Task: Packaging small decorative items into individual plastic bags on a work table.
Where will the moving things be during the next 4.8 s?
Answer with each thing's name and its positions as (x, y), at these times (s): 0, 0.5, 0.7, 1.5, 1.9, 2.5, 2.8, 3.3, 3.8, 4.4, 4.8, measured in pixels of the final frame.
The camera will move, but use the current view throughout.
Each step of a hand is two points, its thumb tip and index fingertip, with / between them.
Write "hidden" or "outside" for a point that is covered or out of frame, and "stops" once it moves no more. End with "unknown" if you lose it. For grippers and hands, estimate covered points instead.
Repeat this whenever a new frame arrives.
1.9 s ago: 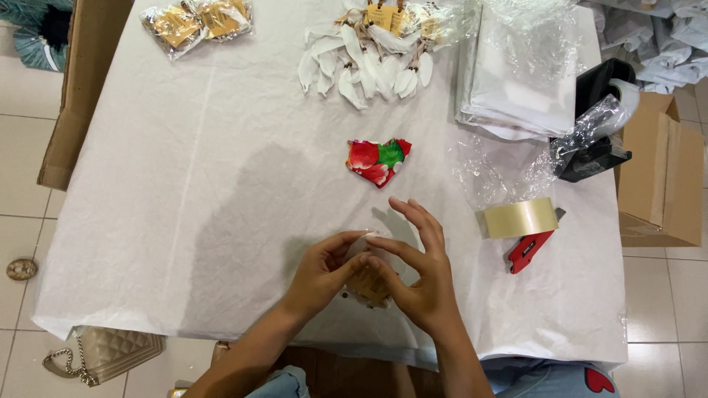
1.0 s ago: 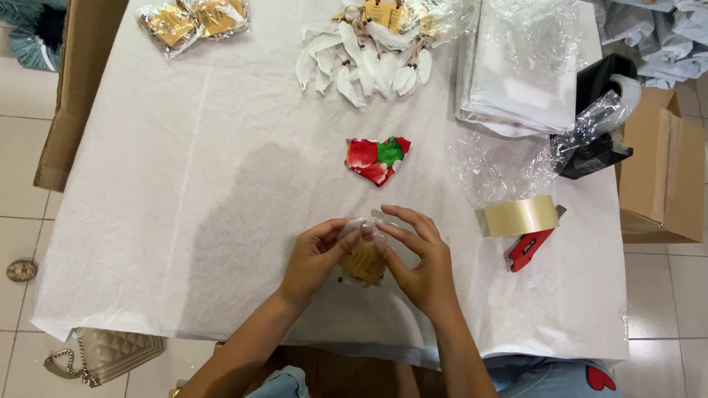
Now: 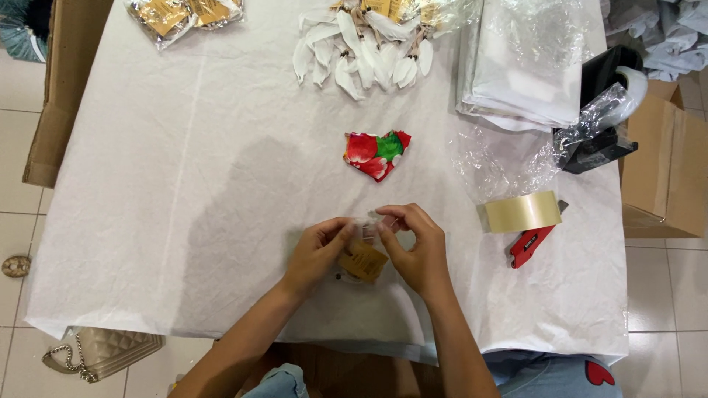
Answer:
clear bag with feather ornament and yellow tag: (362, 255) (364, 254) (362, 253) (355, 245) (352, 244) (354, 243) (354, 245) (355, 239) (286, 200) (181, 168) (172, 162)
left hand: (357, 223)/(366, 225) (355, 218)/(369, 217) (357, 208)/(368, 214) (345, 203)/(360, 205) (344, 201)/(357, 204) (346, 201)/(361, 202) (342, 204)/(356, 207) (348, 194)/(365, 197) (261, 171)/(274, 171) (144, 141)/(163, 140) (138, 139)/(160, 137)
right hand: (378, 224)/(377, 213) (372, 217)/(368, 212) (368, 218)/(367, 201) (371, 237)/(361, 232) (352, 245)/(355, 239) (349, 240)/(361, 237) (351, 231)/(356, 217) (347, 235)/(358, 234) (280, 190)/(278, 169) (164, 154)/(167, 148) (146, 152)/(139, 138)

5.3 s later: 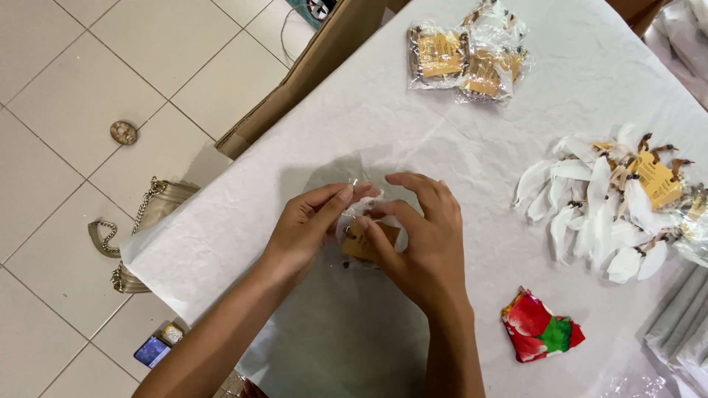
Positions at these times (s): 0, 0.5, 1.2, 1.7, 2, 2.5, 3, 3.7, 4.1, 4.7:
clear bag with feather ornament and yellow tag: (365, 233) (370, 235) (368, 237) (369, 239) (366, 239) (370, 241) (372, 243) (373, 243) (371, 242) (375, 248)
left hand: (349, 186)/(364, 185) (353, 184)/(372, 182) (353, 191)/(373, 188) (357, 191)/(380, 195) (354, 193)/(376, 195) (352, 201)/(380, 198) (357, 206)/(388, 205) (362, 205)/(386, 204) (361, 209)/(380, 202) (365, 212)/(382, 201)
right hand: (362, 219)/(374, 218) (373, 221)/(395, 206) (356, 242)/(377, 231) (386, 223)/(386, 233) (372, 224)/(375, 210) (363, 225)/(373, 223) (373, 227)/(383, 229) (381, 226)/(391, 215) (376, 232)/(386, 222) (378, 232)/(381, 211)

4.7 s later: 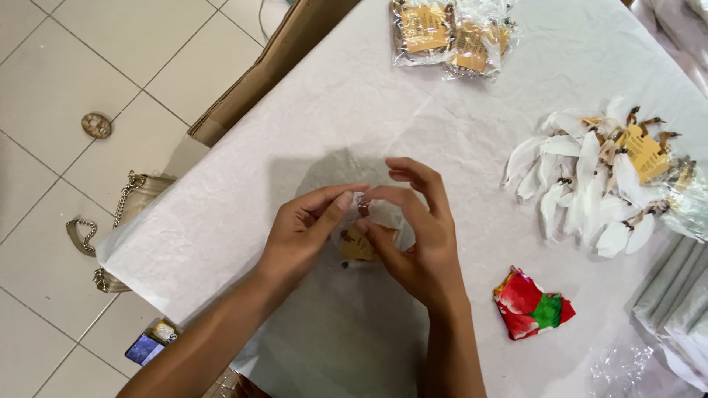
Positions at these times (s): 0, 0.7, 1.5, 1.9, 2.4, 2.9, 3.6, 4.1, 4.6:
clear bag with feather ornament and yellow tag: (361, 234) (357, 238) (357, 235) (358, 238) (364, 237) (390, 248) (397, 264) (395, 268) (399, 274)
left hand: (349, 197)/(367, 186) (345, 193)/(368, 187) (349, 199)/(370, 192) (349, 197)/(373, 193) (352, 193)/(371, 186) (373, 236)/(376, 218) (391, 291)/(400, 274) (395, 298)/(395, 277) (397, 300)/(409, 246)
right hand: (364, 218)/(366, 195) (361, 223)/(371, 215) (369, 216)/(376, 203) (371, 218)/(378, 220) (385, 209)/(405, 176) (428, 225)/(431, 221) (417, 284)/(413, 281) (446, 267)/(455, 257) (432, 270)/(431, 245)

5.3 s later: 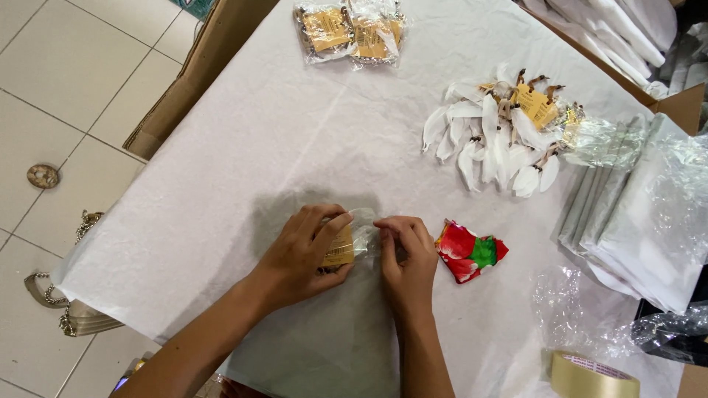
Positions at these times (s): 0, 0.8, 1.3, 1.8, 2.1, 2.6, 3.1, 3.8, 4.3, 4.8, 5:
clear bag with feather ornament and yellow tag: (343, 241) (341, 245) (339, 253) (341, 254) (341, 258) (349, 268) (354, 254) stops
left hand: (345, 264)/(352, 219) (342, 267)/(352, 211) (342, 272)/(358, 219) (346, 273)/(359, 224) (346, 277)/(360, 232) (350, 282)/(368, 245) (351, 274)/(361, 245) (350, 275)/(360, 239) (351, 272)/(363, 229) (356, 267)/(360, 224) (363, 271)/(357, 223)
right hand: (383, 228)/(375, 226) (387, 230)/(370, 223) (375, 242)/(359, 230) (378, 238)/(366, 220) (376, 236)/(369, 219) (371, 253)/(369, 248) (376, 261)/(369, 255) (388, 248)/(370, 252) (383, 246)/(368, 237) (369, 249)/(370, 246) (369, 245)/(370, 238)

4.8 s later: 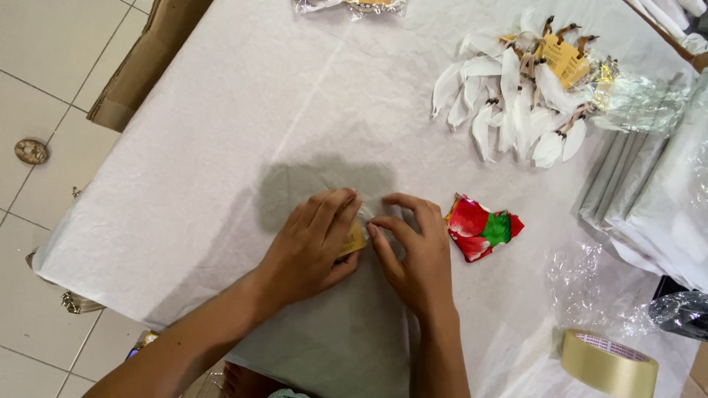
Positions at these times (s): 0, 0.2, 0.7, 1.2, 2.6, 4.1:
clear bag with feather ornament and yellow tag: (354, 234) (352, 235) (346, 241) (339, 245) (330, 246) (333, 240)
left hand: (356, 247)/(359, 201) (363, 252)/(357, 200) (347, 219)/(345, 178) (345, 207)/(354, 202) (331, 192)/(336, 206) (324, 186)/(332, 166)
right hand: (369, 228)/(371, 224) (369, 224)/(371, 216) (370, 223)/(368, 222) (363, 227)/(367, 224) (361, 237)/(349, 238) (361, 237)/(383, 237)

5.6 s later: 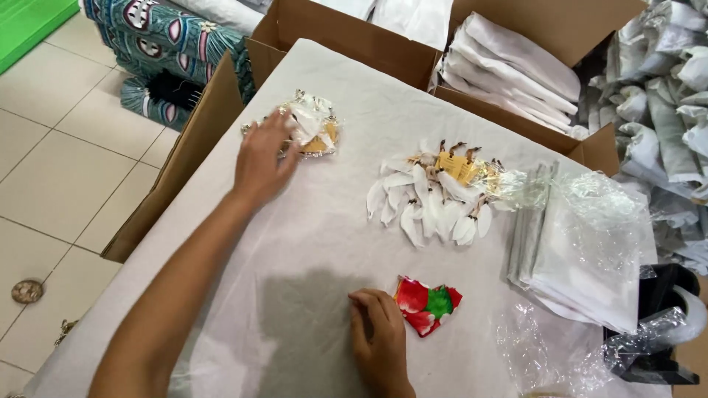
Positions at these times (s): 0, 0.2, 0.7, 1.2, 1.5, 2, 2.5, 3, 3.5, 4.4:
small empty clear plastic bag: hidden hidden hidden hidden hidden hidden (368, 254) (364, 308) (369, 310) (367, 278)
left hand: (297, 142)/(300, 126) (298, 86)/(302, 66) (324, 134)/(324, 112) (343, 111)/(327, 72) (450, 227)/(455, 218) (482, 192)/(489, 184) (389, 267)/(378, 207) (353, 301)/(350, 291) (362, 324)/(369, 299) (338, 294)/(341, 291)
right hand: (356, 307)/(351, 297) (354, 312)/(349, 300) (353, 316)/(349, 303) (381, 307)/(378, 292) (433, 309)/(426, 295) (445, 307)/(437, 294) (441, 311)/(428, 282) (382, 306)/(394, 290) (377, 314)/(392, 293) (369, 305)/(364, 314)

